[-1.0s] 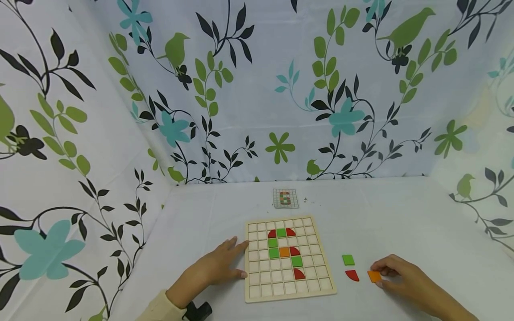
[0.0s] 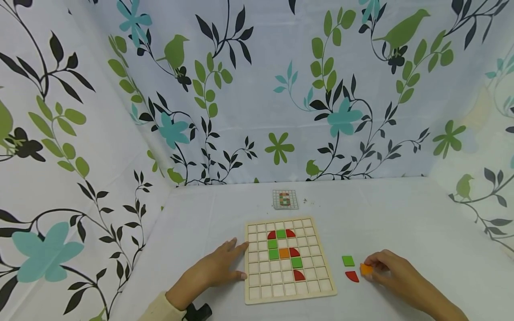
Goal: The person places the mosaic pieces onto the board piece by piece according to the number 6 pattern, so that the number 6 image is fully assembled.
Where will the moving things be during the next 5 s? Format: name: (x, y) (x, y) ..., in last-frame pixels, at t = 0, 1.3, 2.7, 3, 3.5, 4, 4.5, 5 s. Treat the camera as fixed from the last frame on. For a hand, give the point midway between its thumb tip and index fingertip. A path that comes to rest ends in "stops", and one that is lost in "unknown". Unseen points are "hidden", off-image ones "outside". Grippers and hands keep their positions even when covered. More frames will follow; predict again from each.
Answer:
orange square mosaic tile: (366, 269) (298, 270) (288, 276) stops
right hand: (360, 270) (292, 271) (282, 278) (282, 279) (285, 275) (317, 263) (346, 270) (346, 276)

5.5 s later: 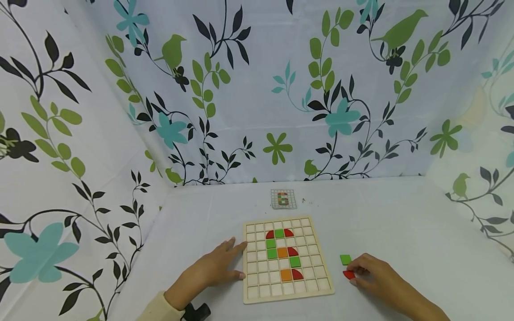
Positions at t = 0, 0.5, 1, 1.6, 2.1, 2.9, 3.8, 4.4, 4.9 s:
red quarter-circle mosaic tile: (349, 275) (349, 275) (335, 262) (288, 263) (276, 275) stops
right hand: (344, 275) (343, 276) (330, 266) (282, 266) (270, 278) (271, 280) (271, 277) (294, 263) (335, 252)

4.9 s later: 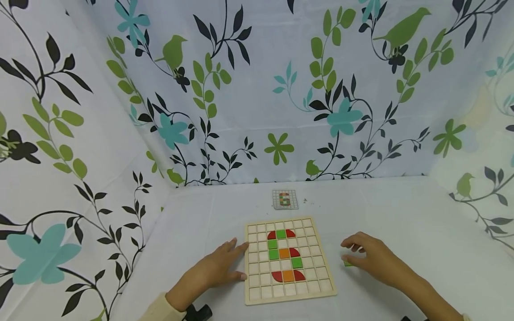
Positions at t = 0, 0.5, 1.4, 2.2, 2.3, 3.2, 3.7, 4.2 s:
green square mosaic tile: (348, 262) (348, 262) (348, 261) (348, 260) (347, 260) (309, 252) (286, 260) (280, 265)
right hand: (337, 252) (343, 260) (343, 260) (344, 260) (344, 259) (306, 253) (280, 262) (275, 267)

